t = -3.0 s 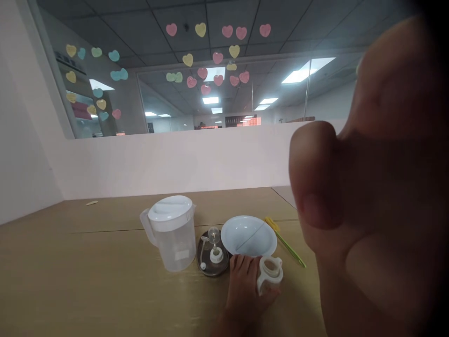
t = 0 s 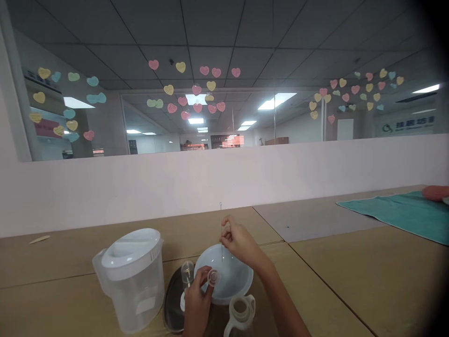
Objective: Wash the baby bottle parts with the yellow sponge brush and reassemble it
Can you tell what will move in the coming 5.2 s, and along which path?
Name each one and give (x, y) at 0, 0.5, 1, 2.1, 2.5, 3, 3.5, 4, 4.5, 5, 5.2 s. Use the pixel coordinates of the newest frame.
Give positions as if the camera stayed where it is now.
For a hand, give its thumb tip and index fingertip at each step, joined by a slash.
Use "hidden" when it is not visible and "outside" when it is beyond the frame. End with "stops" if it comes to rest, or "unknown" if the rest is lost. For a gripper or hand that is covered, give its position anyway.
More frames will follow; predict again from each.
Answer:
thin wire cleaning brush: (222, 232) (213, 252) (214, 248) (216, 258) (219, 260) hidden hidden hidden hidden hidden hidden
left hand: (214, 277)/(212, 272) (213, 278)/(213, 273) (216, 278)/(216, 273) (218, 278)/(219, 277) (218, 277)/(218, 274) (217, 278)/(219, 274) (215, 280)/(218, 277) (219, 279)/(222, 289) (217, 279)/(223, 281) (217, 276)/(222, 278) (217, 276)/(222, 277)
right hand: (223, 238)/(218, 226) (219, 256)/(214, 259) (218, 261)/(212, 264) (219, 272)/(216, 275) (221, 270)/(216, 274) (221, 276)/(215, 283) (197, 265)/(212, 283) (206, 251)/(212, 258) (209, 267)/(207, 265) (207, 265)/(213, 268) (211, 261)/(217, 263)

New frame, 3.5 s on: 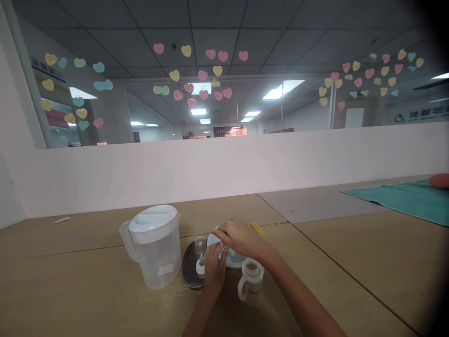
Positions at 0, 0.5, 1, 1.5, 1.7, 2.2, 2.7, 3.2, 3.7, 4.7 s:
thin wire cleaning brush: hidden hidden hidden hidden hidden hidden (231, 238) (241, 225) (237, 233) (229, 251)
left hand: (226, 248)/(228, 247) (230, 247)/(232, 256) (228, 247)/(233, 250) (228, 244)/(232, 247) (228, 243)/(232, 246) (227, 245)/(231, 246) (230, 248)/(235, 251) (233, 253)/(234, 256) (228, 249)/(232, 250) (204, 255)/(208, 254)
right hand: (212, 231)/(225, 246) (218, 222)/(223, 229) (222, 235)/(218, 235) (219, 234)/(224, 238) (223, 231)/(228, 234) (221, 230)/(227, 236) (228, 221)/(233, 231) (251, 206)/(255, 215) (233, 244)/(227, 236) (241, 257)/(239, 260)

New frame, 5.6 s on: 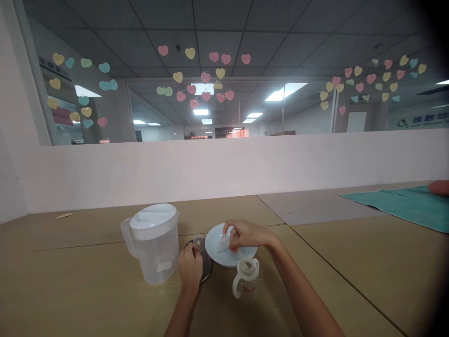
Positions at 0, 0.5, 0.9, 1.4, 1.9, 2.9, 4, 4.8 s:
clear silicone nipple: (225, 240) (222, 240) (219, 240) (219, 238) (225, 239) (224, 238) (245, 257) (246, 258)
white screw collar ring: hidden (210, 240) (218, 242) (219, 240) (225, 240) (224, 240) (245, 265) (245, 264)
left hand: (194, 252)/(198, 251) (207, 250)/(209, 254) (212, 250)/(210, 250) (213, 244)/(209, 232) (219, 244)/(213, 229) (216, 242)/(211, 232) (253, 281)/(240, 248) (243, 280)/(241, 259)
right hand: (232, 249)/(225, 238) (239, 260)/(225, 233) (219, 256)/(208, 240) (220, 246)/(213, 241) (227, 245)/(224, 242) (228, 248)/(216, 239) (252, 263)/(253, 264) (248, 276)/(247, 262)

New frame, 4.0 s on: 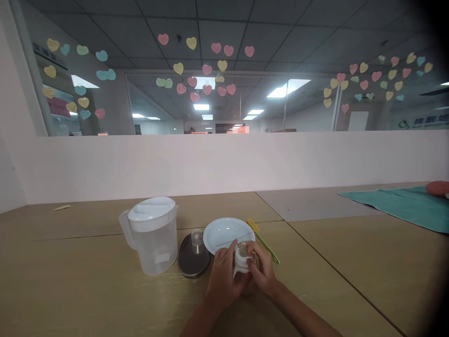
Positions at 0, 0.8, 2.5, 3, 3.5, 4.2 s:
baby bottle with white handles: (243, 273) (239, 271) hidden hidden (241, 282) (243, 281)
left hand: (250, 274)/(238, 242) (240, 273)/(238, 253) unknown
right hand: (249, 256)/(250, 258) (245, 268)/(244, 255) unknown

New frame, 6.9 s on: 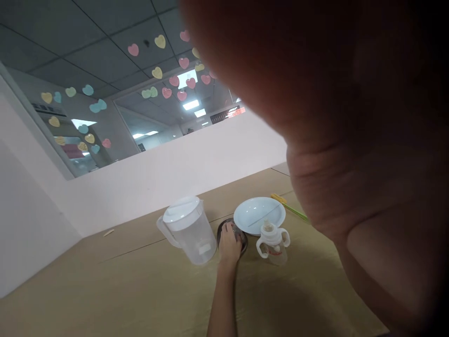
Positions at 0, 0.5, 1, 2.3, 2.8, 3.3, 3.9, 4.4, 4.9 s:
baby bottle with white handles: (274, 247) (274, 247) (274, 247) (266, 241) (266, 243) (266, 242) (267, 242) stops
clear dome bottle cap: hidden hidden (230, 215) (260, 222) stops

